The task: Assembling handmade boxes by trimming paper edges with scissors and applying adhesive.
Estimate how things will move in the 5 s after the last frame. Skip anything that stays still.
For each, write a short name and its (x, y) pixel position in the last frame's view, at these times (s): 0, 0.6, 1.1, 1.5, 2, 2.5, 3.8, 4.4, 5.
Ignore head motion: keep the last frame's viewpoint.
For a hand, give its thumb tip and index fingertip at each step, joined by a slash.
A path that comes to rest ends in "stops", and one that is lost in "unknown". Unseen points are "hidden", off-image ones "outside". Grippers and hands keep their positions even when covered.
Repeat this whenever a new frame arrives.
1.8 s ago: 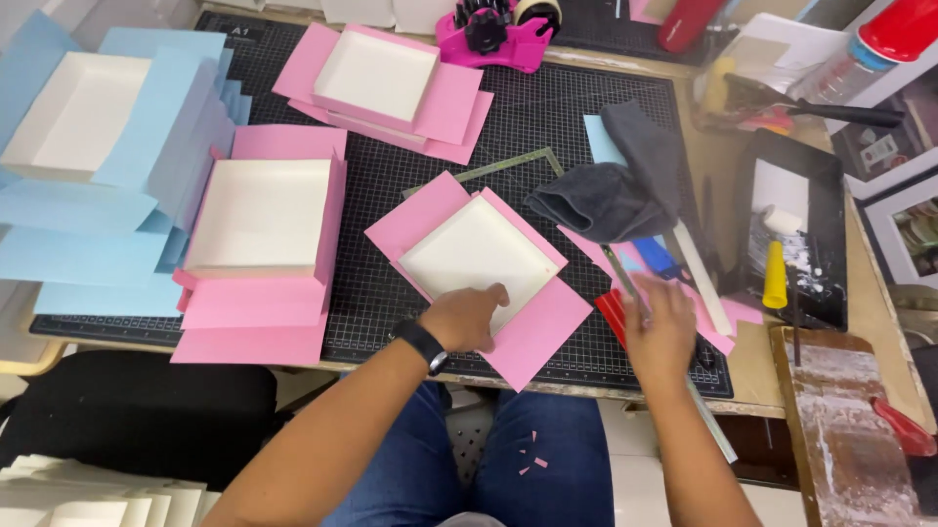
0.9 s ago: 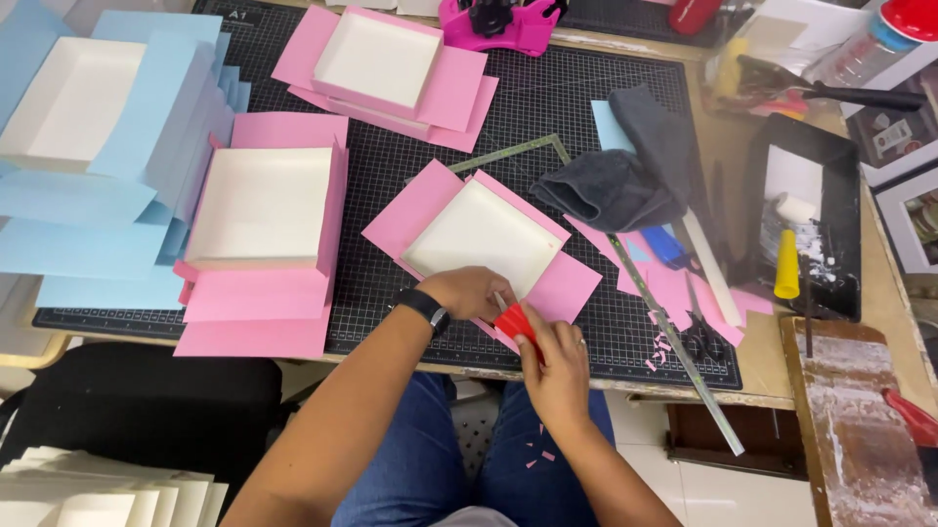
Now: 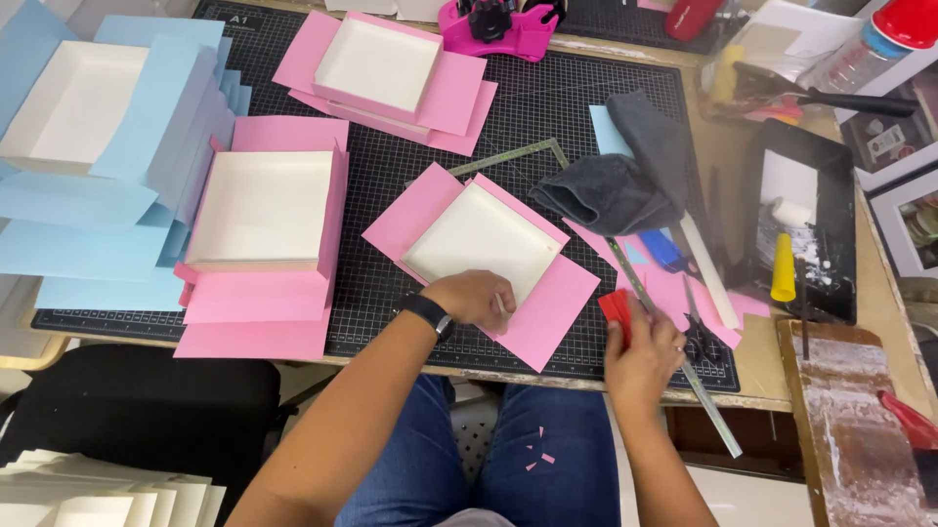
white box tray with pink paper flaps: (482, 253) (483, 254) (482, 251) (489, 250) (483, 270) (486, 268) (485, 274) (489, 273) (497, 280)
left hand: (499, 334)/(507, 316) (499, 310)/(509, 314) (498, 313)/(502, 315) (550, 290)/(548, 275) (433, 288)/(433, 292) (534, 336)/(526, 328) (532, 322)/(529, 327) (524, 312)/(530, 319) (517, 306)/(523, 313)
right hand: (610, 324)/(627, 297) (506, 334)/(495, 330) (497, 337)/(499, 333) (498, 335)/(495, 331) (624, 340)/(651, 317) (623, 329)/(641, 300) (555, 351)/(542, 348) (536, 344)/(529, 342) (513, 364)/(511, 359)

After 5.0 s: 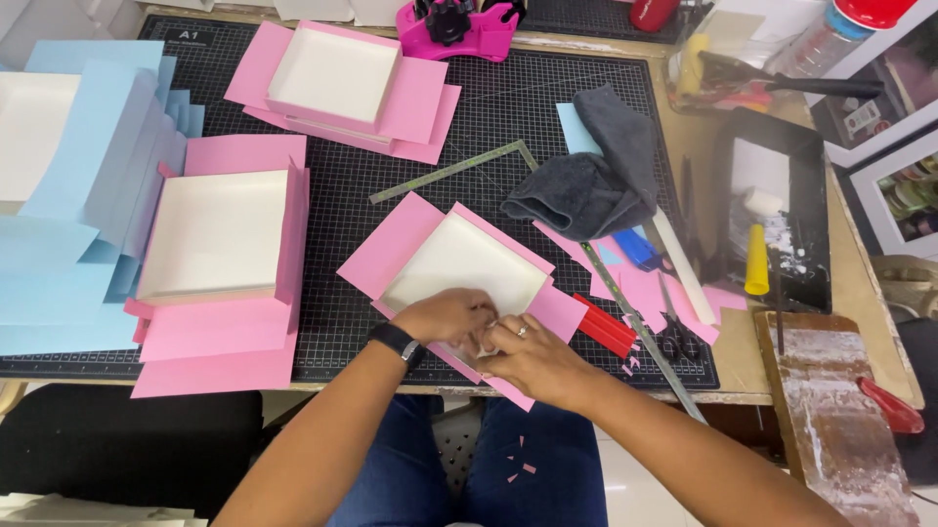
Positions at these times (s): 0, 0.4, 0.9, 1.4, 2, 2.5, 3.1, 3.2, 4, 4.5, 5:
white box tray with pink paper flaps: (465, 288) (458, 294) (461, 290) (459, 292) (461, 292) (460, 292) (454, 298) stops
red plastic squeegee: (604, 325) (604, 325) (623, 303) (563, 289) (619, 289) (629, 300) (629, 300) (629, 300) (555, 306) (520, 248) (587, 300)
left hand: (486, 314)/(495, 320) (568, 300)/(536, 287) (549, 283)/(540, 284) (537, 272)/(534, 280) (530, 336)/(525, 304) (529, 338)/(527, 311) (437, 261)/(439, 272) (417, 262)/(418, 244) (520, 311)/(504, 286) (512, 298)/(506, 287) (530, 317)/(505, 287)
right hand: (484, 375)/(483, 369) (515, 379)/(512, 367) (623, 309)/(633, 297) (563, 299)/(571, 270) (582, 311)/(580, 302) (544, 314)/(541, 314) (520, 350)/(509, 318) (551, 328)/(550, 290) (557, 318)/(562, 281) (520, 255)/(523, 226) (590, 312)/(597, 282)

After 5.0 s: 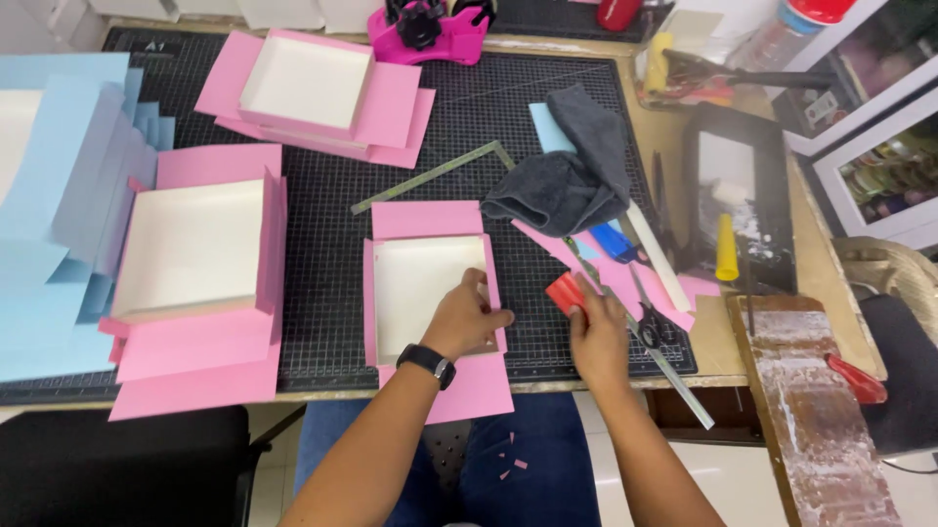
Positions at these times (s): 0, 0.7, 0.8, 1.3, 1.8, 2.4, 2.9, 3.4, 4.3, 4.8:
red plastic squeegee: (569, 296) (528, 317) (527, 315) (528, 316) (532, 316) (532, 311) (552, 311) (541, 296) (557, 306) (523, 243)
left hand: (515, 316)/(489, 288) (515, 279)/(500, 293) (515, 278)/(501, 294) (509, 275)/(501, 295) (511, 279)/(501, 295) (513, 279)/(502, 295) (501, 274)/(498, 290) (498, 273)/(496, 289) (501, 317)/(483, 293) (495, 320)/(483, 290)
right hand: (573, 308)/(577, 278) (523, 307)/(535, 313) (520, 305)/(532, 310) (522, 308)/(528, 312) (530, 308)/(535, 316) (523, 304)/(531, 306) (544, 301)/(551, 310) (536, 288)/(541, 295) (569, 307)/(563, 297) (523, 246)/(526, 230)

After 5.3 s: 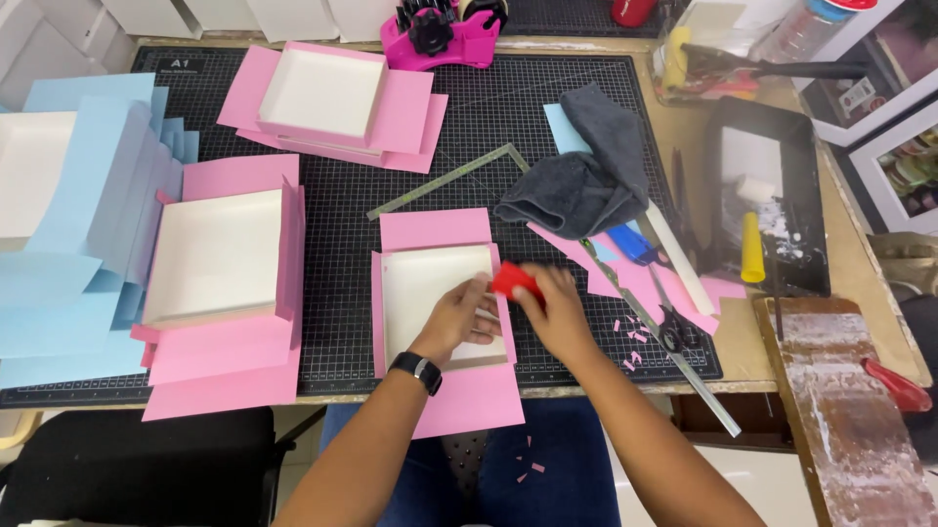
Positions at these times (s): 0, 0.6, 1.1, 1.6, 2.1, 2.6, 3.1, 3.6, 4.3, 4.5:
white box tray with pink paper flaps: (443, 310) (437, 308) (420, 298) (420, 296) (435, 308) (435, 308) (442, 304) stops
red plastic squeegee: (516, 283) (544, 311) stops
white bone folder: (679, 256) (679, 256) (679, 256) (663, 239) (539, 290) (535, 271) (554, 354) (549, 350) (609, 332) (609, 332)
yellow-handled glue roller: (752, 233) (752, 233) (752, 233) (752, 233) (752, 233) (752, 233) (752, 233) (752, 233) (762, 215) (757, 213)
left hand: (483, 273)/(496, 290) (507, 270)/(494, 264) (518, 297)/(505, 295) (514, 297)/(503, 297) (509, 285)/(506, 276) (512, 285)/(508, 276) (523, 306)/(492, 262) (510, 285)/(494, 265) (507, 288)/(483, 249) (507, 285)/(495, 247)
right hand: (515, 290)/(520, 271) (567, 305)/(571, 279) (681, 306)/(698, 306) (667, 271)/(687, 258) (538, 326)/(545, 287) (537, 304)/(537, 266) (556, 401)/(559, 350) (540, 395)/(561, 344) (762, 236)/(782, 223) (728, 245)/(756, 219)

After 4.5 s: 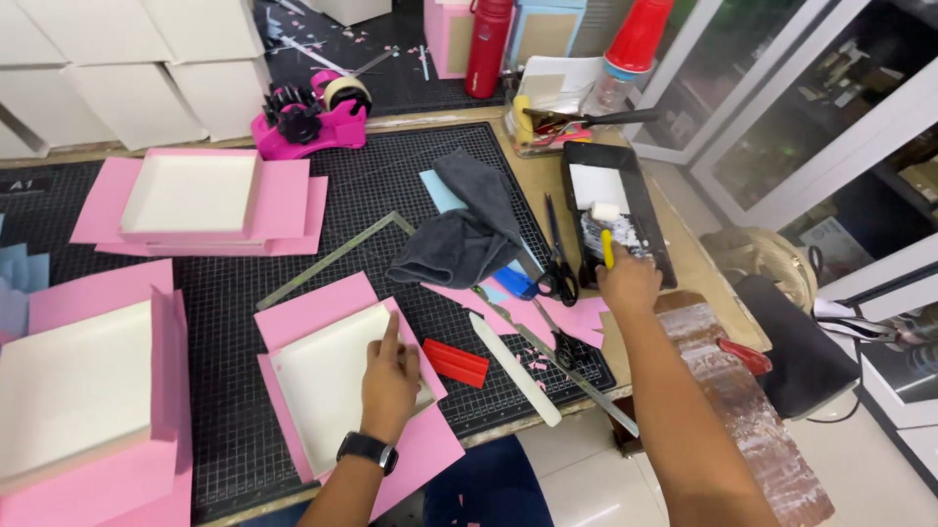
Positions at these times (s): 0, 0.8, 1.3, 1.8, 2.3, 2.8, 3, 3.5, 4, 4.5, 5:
yellow-handled glue roller: (607, 240) (612, 220) (624, 250) (614, 232) (622, 254) (641, 206) (629, 259) (624, 259) (627, 256) (627, 252) (624, 245)
right hand: (599, 268)/(615, 243) (613, 239)/(611, 218) (637, 264)/(624, 254) (624, 246)/(616, 236) (637, 264)/(625, 252) (644, 226)/(643, 208) (644, 274)/(628, 265) (643, 271)/(626, 258) (640, 268)/(630, 255) (642, 264)/(630, 249) (641, 255)/(627, 242)

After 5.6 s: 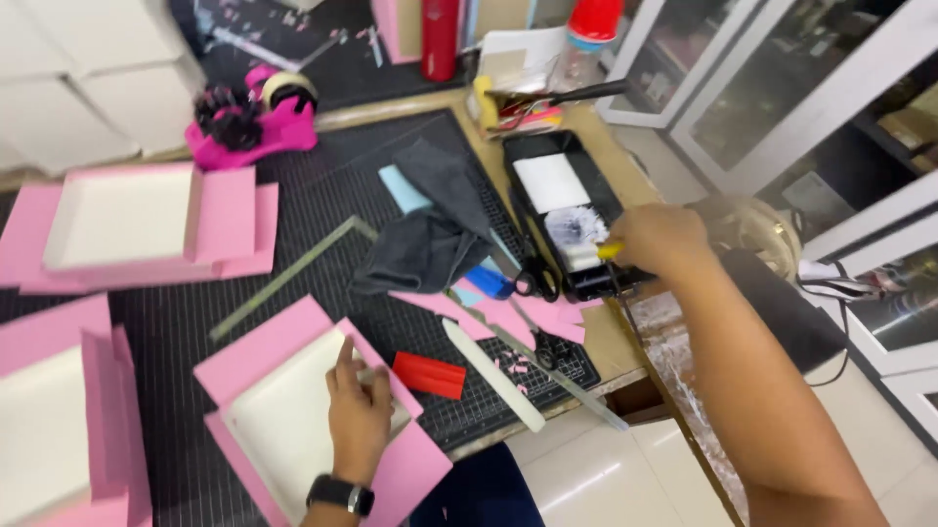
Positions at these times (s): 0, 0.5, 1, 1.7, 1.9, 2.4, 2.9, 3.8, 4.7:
yellow-handled glue roller: (604, 253) (516, 290) (421, 379) (375, 344) (375, 338) (375, 325) (448, 401) (410, 378) (496, 410)
left hand: (380, 372)/(347, 341) (376, 361)/(332, 336) (306, 291)/(305, 266) (281, 278)/(296, 275) (279, 277)/(295, 274) (275, 278)/(291, 275) (268, 283)/(289, 265) (279, 287)/(304, 265) (278, 284)/(306, 264)
right hand: (622, 260)/(611, 245) (545, 338)/(539, 276) (449, 411)/(424, 376) (400, 369)/(379, 342) (399, 363)/(379, 335) (402, 354)/(382, 327) (482, 434)/(446, 395) (439, 407)/(416, 372) (530, 446)/(500, 406)

